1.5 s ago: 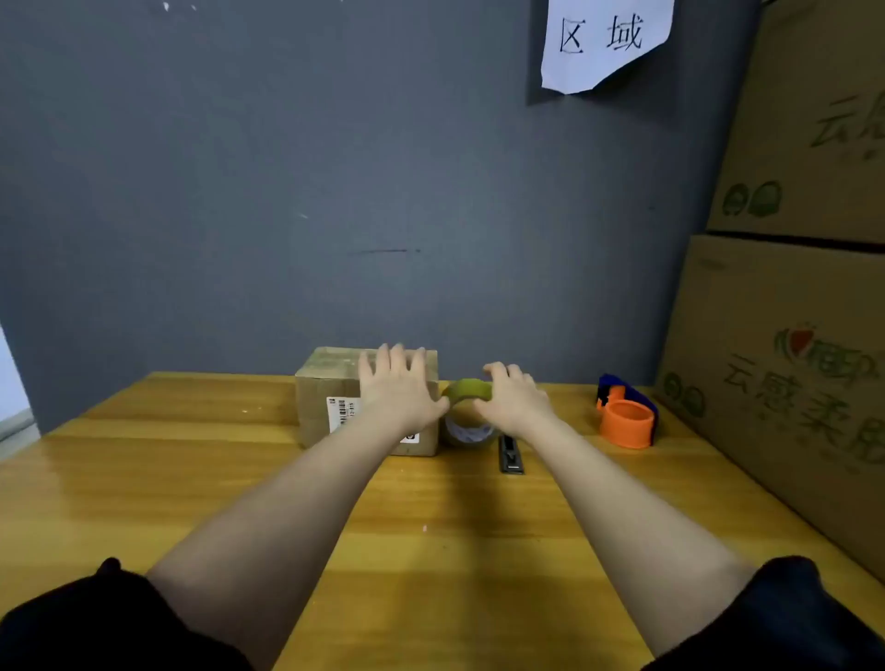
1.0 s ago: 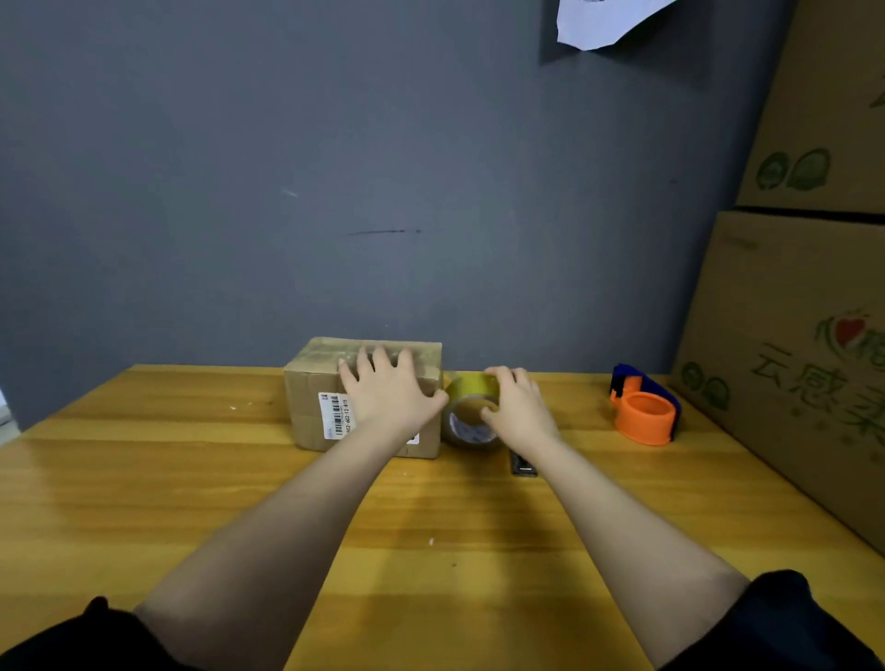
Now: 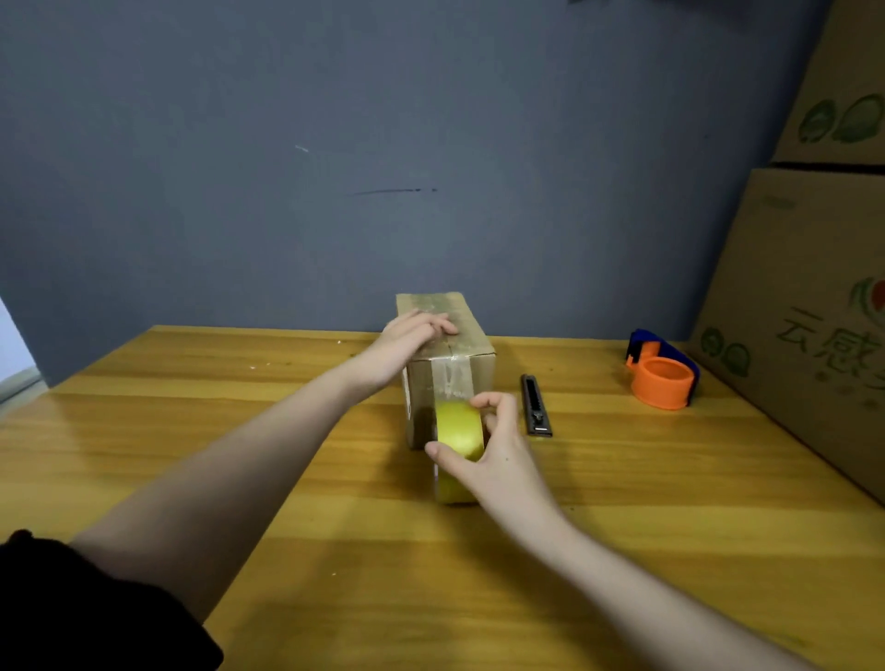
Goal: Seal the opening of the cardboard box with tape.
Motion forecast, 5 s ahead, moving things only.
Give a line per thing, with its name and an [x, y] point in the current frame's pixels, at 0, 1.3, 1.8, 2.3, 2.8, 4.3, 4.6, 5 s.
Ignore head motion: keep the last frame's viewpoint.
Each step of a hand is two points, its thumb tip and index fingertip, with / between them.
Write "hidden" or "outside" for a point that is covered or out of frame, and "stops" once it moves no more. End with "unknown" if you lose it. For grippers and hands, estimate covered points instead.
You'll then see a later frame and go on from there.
black and silver utility knife: [535, 405] [535, 405] [538, 400] [558, 421] [563, 414] [549, 421] [562, 425] [556, 425]
left hand: [437, 330]/[463, 336] [469, 283]/[496, 272] [546, 398]/[547, 397] [553, 409]/[571, 411] [551, 414]/[564, 408] [533, 407]/[551, 404] [550, 413]/[569, 413] [538, 404]/[558, 397]
right hand: [422, 444]/[467, 403] [555, 398]/[539, 401] [560, 409]/[548, 399] [561, 421]/[555, 422] [574, 430]/[564, 416] [553, 428]/[537, 436] [560, 417]/[557, 448] [551, 418]/[547, 434]

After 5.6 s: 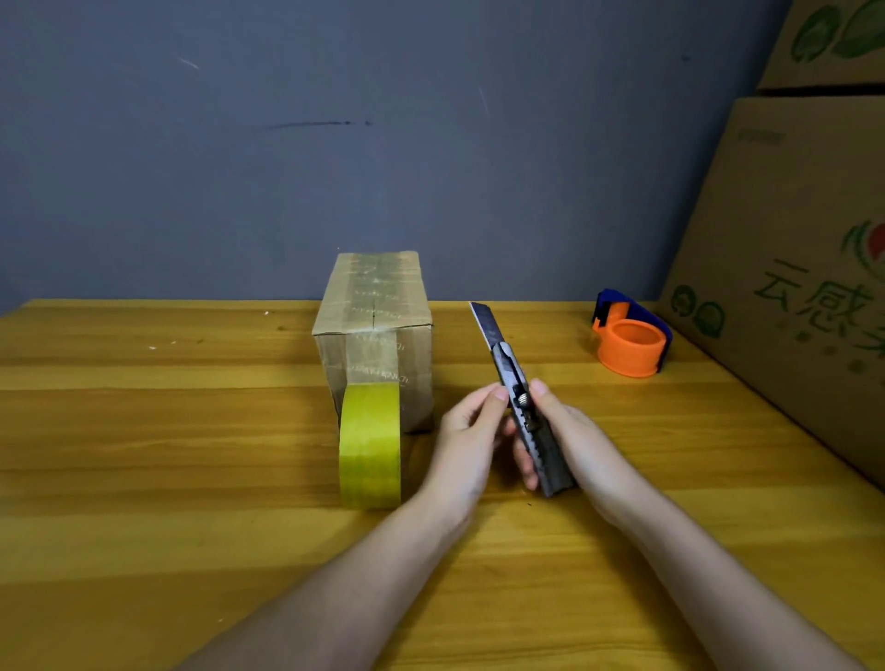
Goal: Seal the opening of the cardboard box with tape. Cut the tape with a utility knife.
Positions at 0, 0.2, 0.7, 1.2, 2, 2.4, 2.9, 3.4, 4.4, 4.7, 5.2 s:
yellowish roll of packing tape: [371, 445] [371, 445] [371, 445] [371, 445] [376, 448] [376, 448] [374, 447] [375, 450] [379, 462] [477, 453] [548, 426]
black and silver utility knife: [524, 407] [525, 412] [520, 371] [471, 371] [443, 383] [441, 383] [436, 387] [443, 390] [519, 424] [569, 425] [643, 439]
left hand: [507, 389]/[529, 391] [506, 390]/[524, 385] [527, 392]/[528, 343] [347, 394]/[332, 318] [382, 403]/[342, 306] [383, 404]/[340, 307] [383, 406]/[340, 308] [384, 406]/[341, 308] [382, 455]/[363, 361] [492, 481]/[497, 384] [564, 459]/[595, 407]
right hand: [526, 378]/[506, 431] [517, 389]/[502, 412] [509, 357]/[493, 377] [468, 355]/[447, 376] [456, 401]/[461, 377] [447, 396]/[453, 368] [442, 399]/[454, 372] [473, 414]/[489, 393] [518, 432]/[510, 397] [555, 438]/[556, 397] [624, 437]/[643, 413]

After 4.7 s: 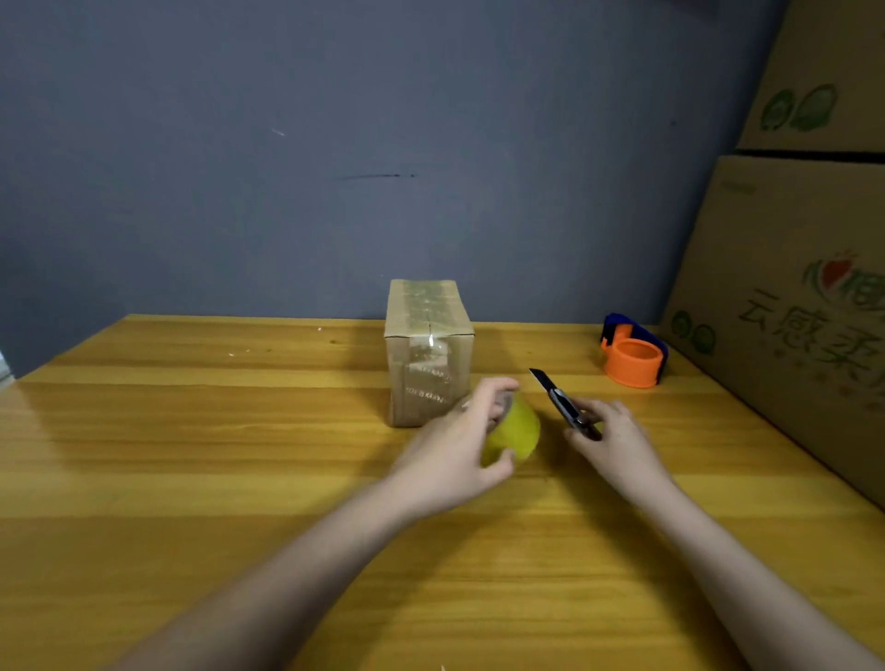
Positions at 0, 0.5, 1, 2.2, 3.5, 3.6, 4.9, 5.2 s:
yellowish roll of packing tape: [506, 427] [560, 418] stops
black and silver utility knife: [577, 416] [639, 432] [642, 440] [644, 448] stops
left hand: [518, 447]/[522, 376] [573, 443]/[598, 403] [594, 454]/[604, 396] [402, 327]/[428, 314] [422, 333]/[427, 322] [425, 337]/[427, 322] [434, 332]/[427, 322] [436, 334]/[428, 322]
right hand: [566, 428]/[567, 397] [624, 431]/[640, 413] [623, 425]/[646, 413] [437, 350]/[432, 371] [434, 354]/[437, 375] [433, 356]/[438, 380] [445, 335]/[457, 313] [445, 338]/[445, 319]

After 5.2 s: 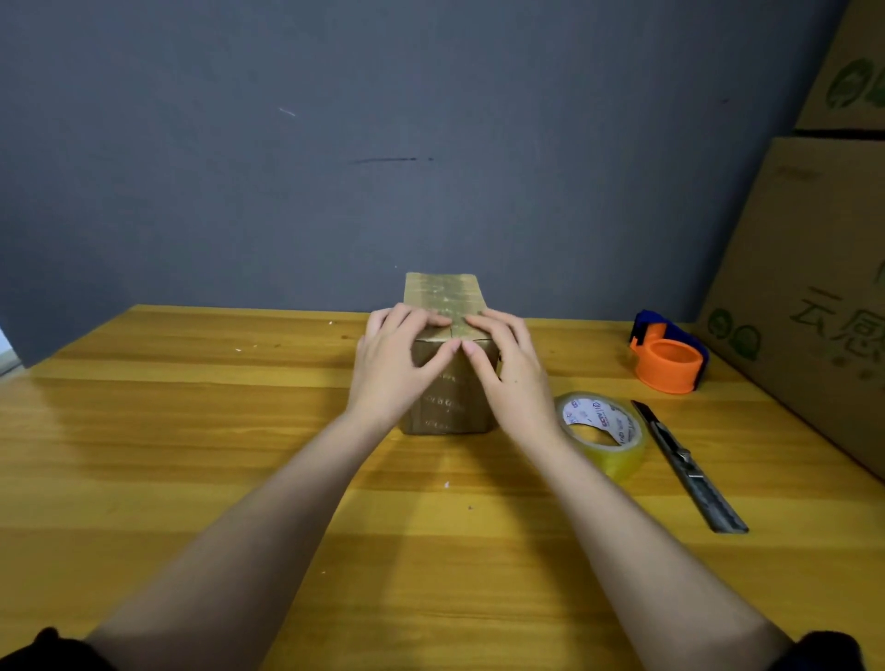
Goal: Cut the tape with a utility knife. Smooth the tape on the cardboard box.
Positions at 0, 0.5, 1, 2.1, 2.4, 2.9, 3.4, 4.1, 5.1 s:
left hand: [457, 337]/[449, 322] [457, 369]/[446, 319] [440, 340]/[447, 316] [460, 344]/[449, 323] [461, 355]/[446, 324] [462, 379]/[444, 319] [437, 350]/[446, 317] [443, 376]/[446, 316] [503, 378]/[512, 353]
right hand: [467, 340]/[467, 319] [462, 364]/[471, 314] [451, 342]/[470, 317] [471, 341]/[471, 317] [468, 345]/[470, 318] [463, 367]/[471, 316] [459, 355]/[470, 317] [450, 377]/[472, 317] [552, 367]/[536, 352]

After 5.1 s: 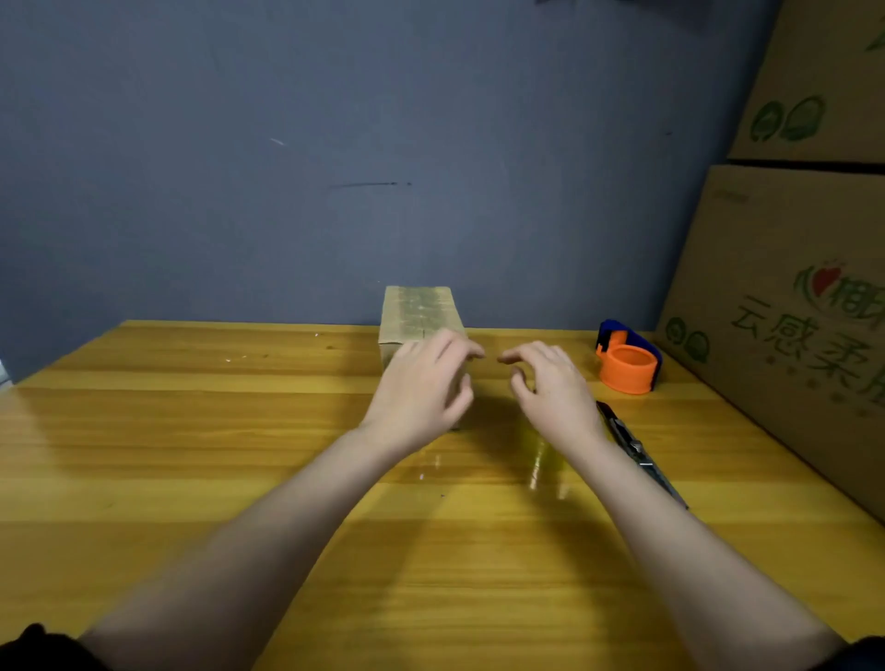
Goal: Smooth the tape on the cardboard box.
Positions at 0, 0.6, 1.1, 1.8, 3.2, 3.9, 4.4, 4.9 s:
yellowish roll of packing tape: [556, 434] [560, 428] [543, 390] [533, 402] stops
left hand: [467, 374]/[476, 353] [575, 460]/[564, 421] [558, 410]/[544, 405] [533, 402]/[546, 396] [513, 398]/[543, 403] [508, 399]/[540, 397] [510, 391]/[541, 391] [520, 400]/[544, 387]
right hand: [514, 367]/[501, 354] [598, 382]/[582, 376] [571, 379]/[573, 365] [530, 401]/[552, 366] [527, 414]/[555, 357] stops

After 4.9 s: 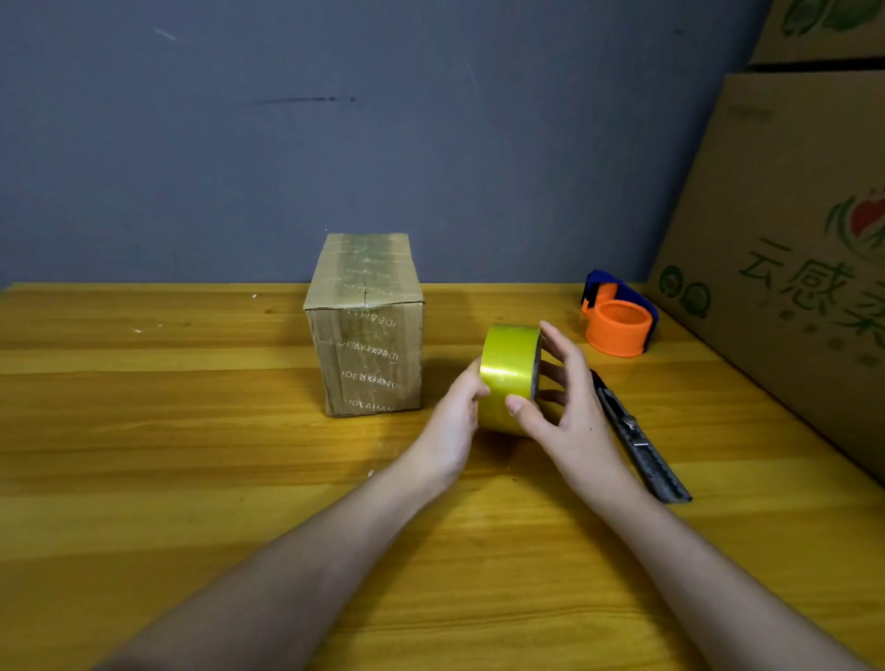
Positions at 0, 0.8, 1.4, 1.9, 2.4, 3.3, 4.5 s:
left hand: [492, 378]/[523, 361] [501, 393]/[532, 357] [492, 379]/[526, 359] [496, 370]/[523, 357] [496, 383]/[508, 364] [538, 423]/[509, 353] [542, 431]/[527, 366]
right hand: [504, 399]/[540, 320] [507, 398]/[538, 320] [503, 398]/[538, 321] [501, 397]/[533, 321] [504, 397]/[535, 321] [514, 383]/[508, 361] [531, 370]/[533, 366]

